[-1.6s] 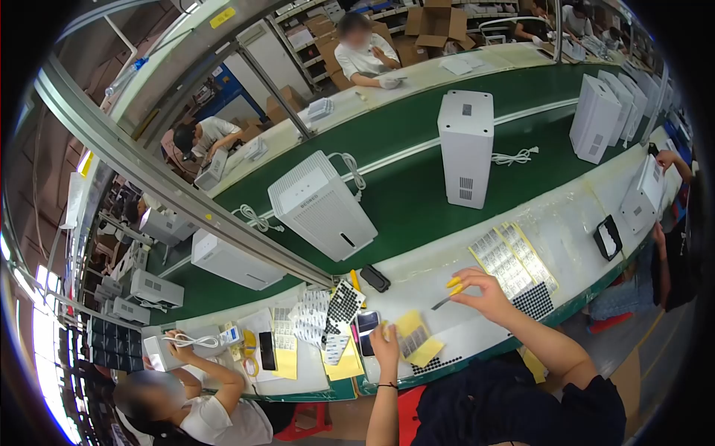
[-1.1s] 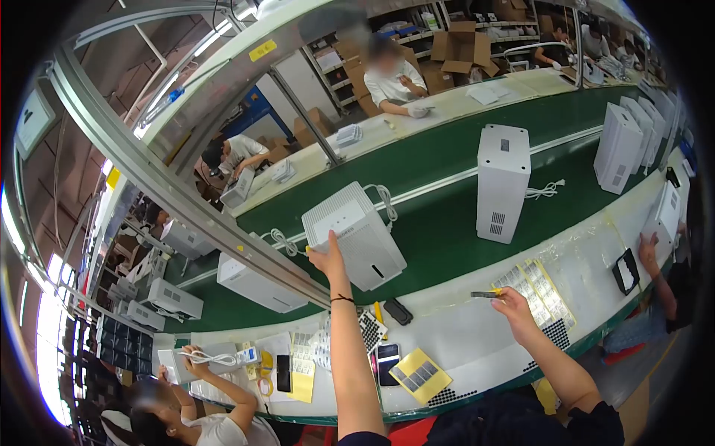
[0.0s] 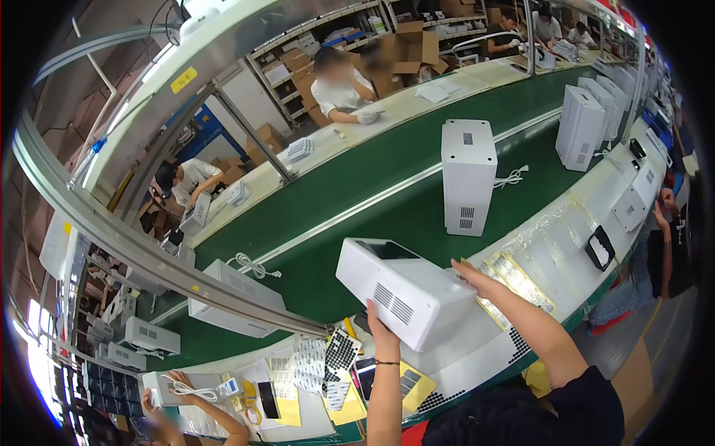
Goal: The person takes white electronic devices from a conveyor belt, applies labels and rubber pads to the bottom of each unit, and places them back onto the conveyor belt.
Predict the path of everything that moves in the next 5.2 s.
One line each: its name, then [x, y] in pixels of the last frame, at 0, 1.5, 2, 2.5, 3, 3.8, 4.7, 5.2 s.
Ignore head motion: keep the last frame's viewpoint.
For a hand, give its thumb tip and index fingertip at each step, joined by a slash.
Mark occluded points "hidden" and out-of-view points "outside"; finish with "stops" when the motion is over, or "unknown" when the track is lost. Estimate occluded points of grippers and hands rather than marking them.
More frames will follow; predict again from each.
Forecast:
white box-shaped appliance: [402, 292] [462, 325] [463, 327] [462, 326] stops
left hand: [370, 301]/[383, 292] [468, 380]/[404, 365] [464, 370]/[409, 354] [462, 370]/[414, 350] stops
right hand: [451, 262]/[462, 260] [493, 285]/[493, 278] [461, 322]/[449, 294] [458, 324]/[445, 292] [459, 325]/[444, 299] [468, 322]/[465, 299] [462, 325]/[453, 298] [462, 326]/[453, 304]

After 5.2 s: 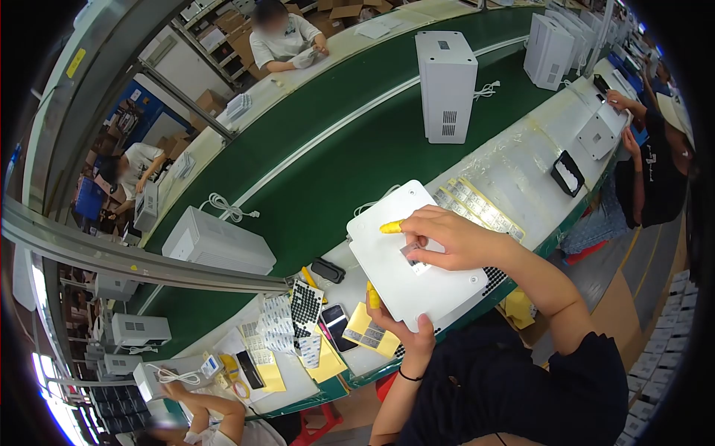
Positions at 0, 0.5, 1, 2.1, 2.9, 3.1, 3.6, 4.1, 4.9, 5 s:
right hand: [413, 259]/[397, 234] [404, 247]/[394, 208] [472, 246]/[471, 243] [493, 289]/[491, 287] [492, 287]/[490, 281] [488, 283]/[487, 274] [486, 286]/[487, 278] [487, 284]/[494, 274] [478, 286]/[486, 289] [476, 283]/[485, 289]

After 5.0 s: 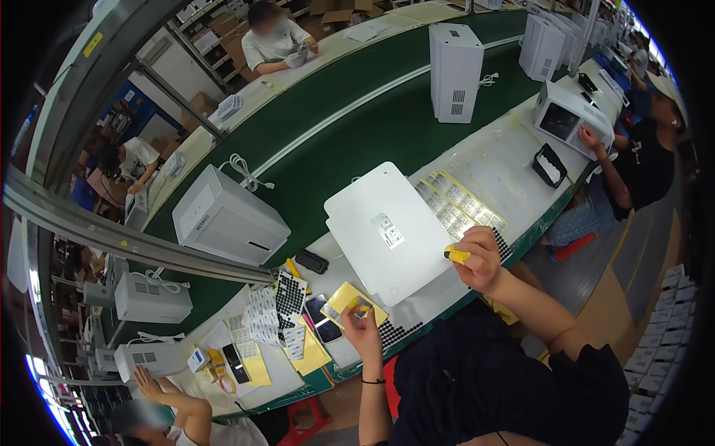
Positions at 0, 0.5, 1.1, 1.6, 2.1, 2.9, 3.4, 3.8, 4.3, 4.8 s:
white box-shaped appliance: [389, 233] [391, 233] [390, 231] [393, 231] [393, 231] [393, 231] [393, 231] [394, 231] [388, 225] [334, 151]
round black rubber pad: hidden [445, 217] [446, 220] [443, 195] [387, 167] [387, 172] [381, 125] [375, 90] [367, 51] [367, 51]
round black rubber pad: hidden hidden hidden hidden hidden [330, 250] [339, 196] [331, 126] [324, 47] [324, 47]
left hand: [371, 309]/[356, 303] [374, 312]/[337, 295] [389, 290]/[382, 264] [393, 320]/[409, 303] [353, 322]/[321, 309] [333, 260]/[288, 244] [332, 201]/[316, 181] [332, 224]/[334, 203] [337, 297]/[316, 286] [333, 320]/[314, 313]
right hand: [451, 256]/[459, 258] [439, 249]/[451, 219] [440, 246]/[450, 220] [443, 210]/[445, 196] [392, 168]/[394, 160] [391, 167]/[388, 150] [386, 167]/[384, 153] [387, 165]/[387, 151] [394, 194]/[391, 170] [332, 108]/[344, 91]

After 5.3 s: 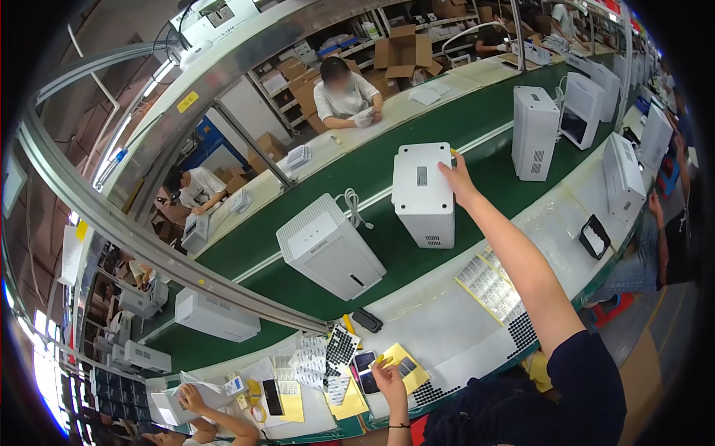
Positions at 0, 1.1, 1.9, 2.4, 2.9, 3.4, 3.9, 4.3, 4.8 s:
white box-shaped appliance: [425, 195] [438, 187] stops
white box-shaped appliance: [331, 248] [339, 242] [409, 293] [417, 294] [477, 291] [477, 289] [465, 295] stops
yellow label sheet: [401, 369] [401, 369] [401, 369] [401, 369] [401, 369] [400, 369] [404, 361] [446, 405] [449, 401]
left hand: [394, 366]/[383, 358] [319, 254]/[300, 256] [371, 307]/[384, 300] [417, 333]/[384, 315] [478, 346]/[439, 317] [386, 365]/[376, 353] [388, 366]/[385, 362] [414, 381]/[425, 383] [407, 379]/[433, 372]
right hand: [437, 165]/[449, 154] [429, 215]/[429, 210] [441, 254]/[438, 268] [461, 264]/[451, 267] [485, 271]/[477, 274] [497, 276]/[489, 280] [542, 240]/[539, 234] [438, 386]/[437, 377] [437, 382]/[438, 381]

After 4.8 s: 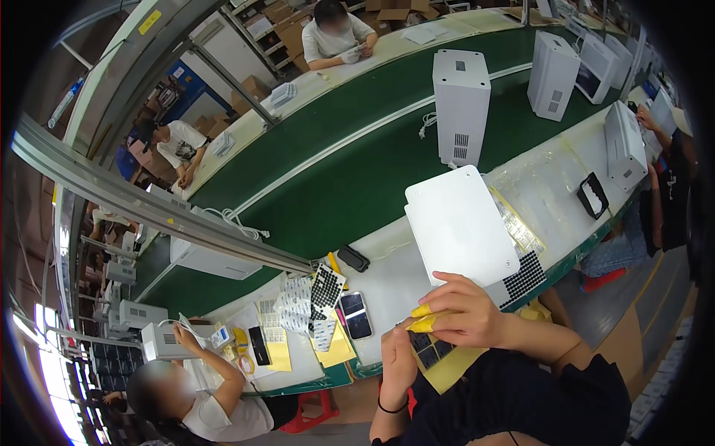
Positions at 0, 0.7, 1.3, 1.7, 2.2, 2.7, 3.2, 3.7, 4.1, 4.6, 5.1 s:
white box-shaped appliance: [460, 231] [460, 231] [460, 231] [460, 231] [460, 231] [460, 231] [460, 231] [460, 231] [458, 232] [430, 235] [430, 236]
yellow label sheet: [444, 352] [487, 317] [486, 305] [489, 304] [491, 304] [490, 306] [447, 310] [410, 312] [383, 285] stops
silver label sticker: [409, 324] [472, 245] [460, 229] [462, 230] [464, 228] [462, 229] [461, 228] [426, 233] stops
left hand: [397, 324]/[426, 317] [468, 336]/[469, 319] [471, 324]/[474, 312] stops
right hand: [431, 330]/[433, 328] [477, 236]/[481, 225] [463, 220]/[466, 185] [464, 221]/[468, 185] [467, 220]/[470, 190] [464, 222]/[466, 192] [467, 223]/[467, 198] [478, 200]/[487, 172] [481, 210]/[482, 190] [450, 207]/[449, 188] [497, 238]/[494, 231]

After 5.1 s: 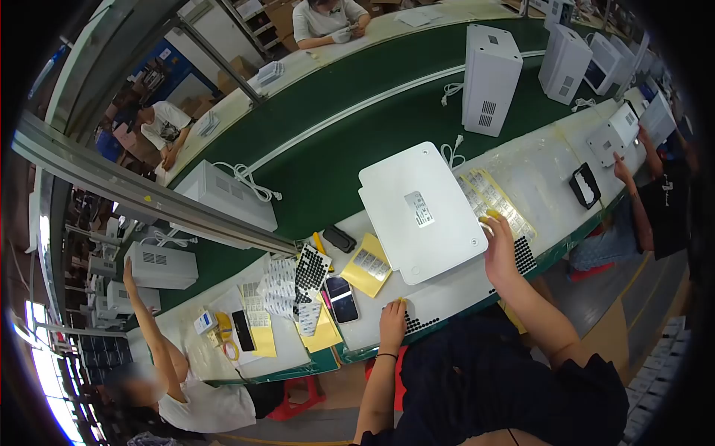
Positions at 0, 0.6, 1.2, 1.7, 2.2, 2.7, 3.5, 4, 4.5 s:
round black rubber pad: hidden hidden hidden [358, 230] [372, 172] stops
left hand: [400, 314]/[404, 301] [399, 309]/[405, 300] [376, 313]/[366, 305] [355, 235]/[337, 223] [369, 173]/[368, 162] [374, 182]/[381, 172] [363, 198]/[359, 180] [363, 198]/[360, 180] [364, 212]/[343, 192]
right hand: [491, 220]/[488, 212] [441, 279]/[441, 275] [410, 308]/[399, 305] [389, 300]/[394, 301] [447, 296]/[445, 287] [463, 275]/[463, 267] [432, 150]/[433, 134] [431, 147]/[422, 135] [432, 140]/[438, 113]

